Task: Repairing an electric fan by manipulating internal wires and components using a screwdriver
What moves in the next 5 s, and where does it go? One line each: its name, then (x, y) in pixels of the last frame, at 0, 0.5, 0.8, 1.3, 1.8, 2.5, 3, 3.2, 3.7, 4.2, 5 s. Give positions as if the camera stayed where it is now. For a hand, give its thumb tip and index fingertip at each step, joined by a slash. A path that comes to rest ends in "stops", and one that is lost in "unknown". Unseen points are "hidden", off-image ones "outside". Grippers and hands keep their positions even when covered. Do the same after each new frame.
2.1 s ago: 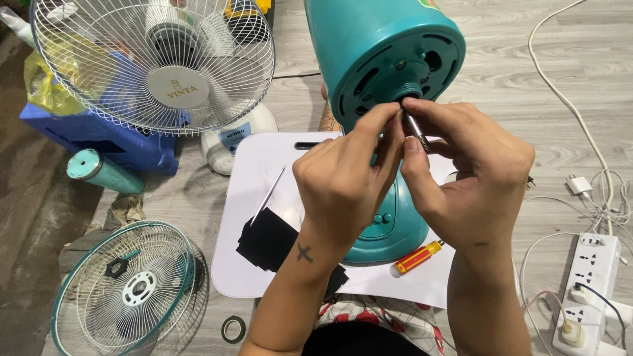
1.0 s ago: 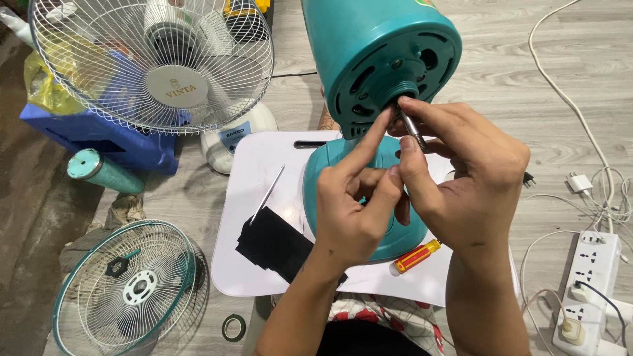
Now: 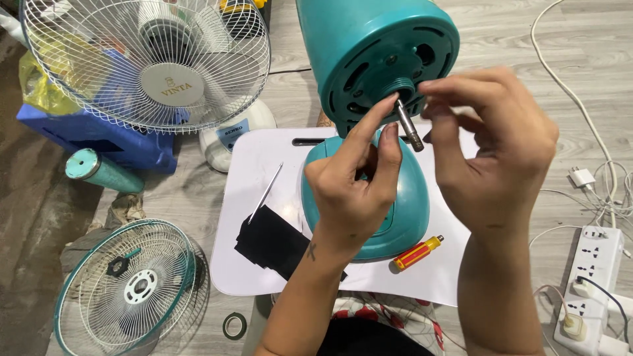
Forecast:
left hand: (391, 129)/(390, 101) (389, 131)/(383, 100) (394, 139)/(387, 100) (393, 140)/(389, 101) (389, 139)/(387, 102) (391, 140)/(387, 103) (389, 141)/(385, 105) (391, 140)/(388, 104) (390, 141)/(387, 105) (389, 143)/(389, 105) (387, 137)/(390, 104)
right hand: (437, 107)/(429, 90) (403, 92)/(398, 95) (410, 80)/(412, 83) (410, 94)/(420, 98) (419, 91)/(427, 80) (413, 96)/(418, 94) (419, 88)/(429, 88) (425, 101)/(430, 96) (426, 89)/(436, 85) (411, 114)/(420, 101) (449, 122)/(480, 84)

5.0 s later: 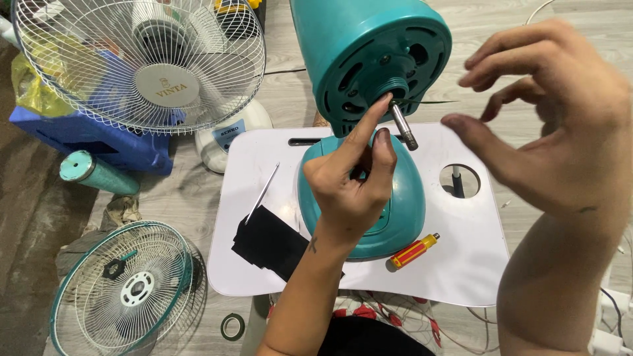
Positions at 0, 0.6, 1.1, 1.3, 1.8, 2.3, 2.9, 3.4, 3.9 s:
thin dark strip: (427, 102) (400, 100) (398, 101) (400, 101) (398, 102) (407, 106) (422, 109) (425, 103) (428, 97)
left hand: (384, 135)/(385, 103) (387, 114)/(381, 96) (376, 119)/(372, 103) (387, 112)/(381, 108) (381, 112)/(377, 107) (385, 112)/(383, 106) (369, 111)/(378, 83) (381, 104)/(365, 100) (381, 106)/(366, 99)
right hand: (444, 120)/(474, 82) (409, 103)/(416, 92) (411, 107)/(415, 94) (411, 106)/(416, 95) (409, 102)/(416, 91) (418, 116)/(421, 103) (418, 119)/(421, 106) (421, 116)/(419, 96) (418, 109)/(419, 93)

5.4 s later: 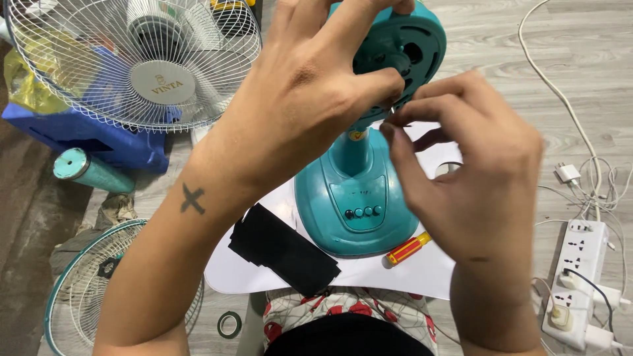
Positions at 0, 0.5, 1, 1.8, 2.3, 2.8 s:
thin dark strip: (398, 125) (378, 123) hidden hidden hidden hidden
left hand: (391, 94)/(374, 91) (388, 107)/(365, 107) (380, 105)/(375, 106) (390, 95)/(370, 96) (389, 72)/(401, 64) (399, 85)/(394, 93)
right hand: (390, 133)/(393, 117) (369, 138)/(377, 131) (361, 131)/(371, 134) (365, 153)/(372, 127) unknown

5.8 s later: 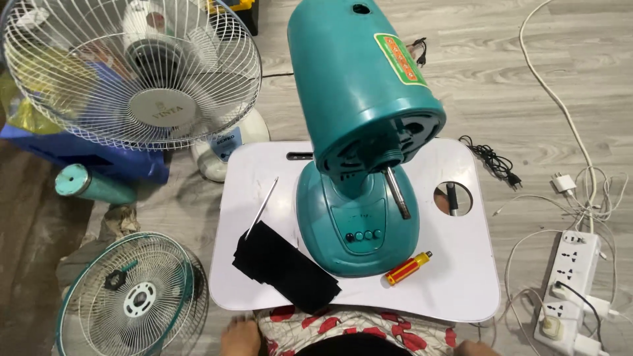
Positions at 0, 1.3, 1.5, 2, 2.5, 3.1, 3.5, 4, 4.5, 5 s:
left hand: (258, 345)/(256, 339) (371, 184)/(364, 174) (366, 185)/(361, 178) (367, 186)/(363, 162) (383, 187)/(383, 159) (372, 173)/(371, 165) (368, 176)/(365, 169) (362, 175)/(360, 169) (383, 208)/(380, 177) (388, 213)/(383, 161)
right hand: (474, 353)/(466, 343) (386, 168)/(403, 159) (385, 173)/(404, 162) (388, 170)/(409, 158) (384, 175)/(403, 158) (380, 171)/(399, 157) stops

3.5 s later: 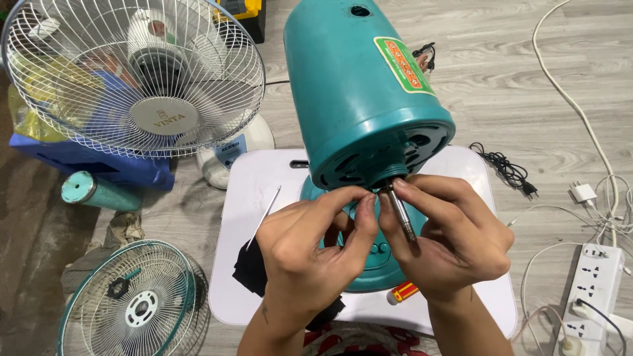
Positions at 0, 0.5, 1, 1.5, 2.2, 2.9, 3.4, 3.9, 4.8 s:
left hand: (366, 205)/(363, 199) (360, 203)/(358, 198) (383, 240)/(380, 207) (389, 245)/(383, 189) (380, 252)/(378, 193) (382, 243)/(384, 183) (375, 241)/(378, 187) (370, 240)/(375, 184) (365, 244)/(377, 186)
right hand: (378, 195)/(401, 185) (381, 195)/(401, 183) (383, 199)/(400, 187) (380, 200)/(398, 186) (379, 201)/(398, 186) (390, 197)/(409, 183) (396, 187)/(394, 182) (396, 178)/(397, 169) (393, 183)/(392, 178)

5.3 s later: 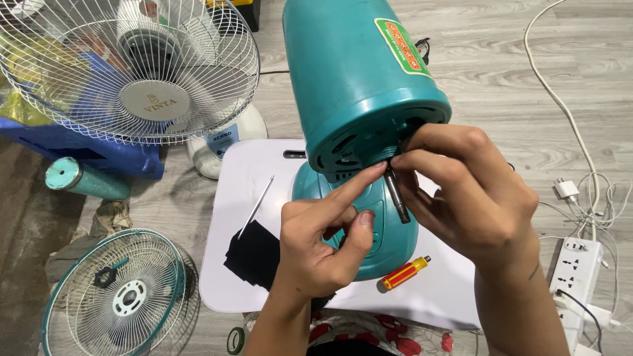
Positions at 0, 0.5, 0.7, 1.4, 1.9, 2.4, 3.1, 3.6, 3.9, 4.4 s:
slim metal tweezers: (256, 207) (256, 207) (256, 207) (256, 207) (256, 204) (306, 267) (563, 196) (540, 160) (547, 155) (541, 95)
left hand: (365, 223)/(380, 170) (354, 215)/(356, 174) (362, 219)/(361, 176) (285, 246)/(283, 234) (254, 209)/(249, 199) (313, 259)/(315, 244) (376, 228)/(368, 185) (399, 219)/(379, 166) stops
right hand: (396, 164)/(401, 159) (400, 170)/(409, 159) (399, 171)/(410, 163) (417, 282)/(409, 263) (416, 273)/(412, 257) (371, 271)/(353, 250) (545, 178)/(559, 177) (436, 146)/(444, 148) (437, 151)/(435, 149) (434, 138)/(446, 114)

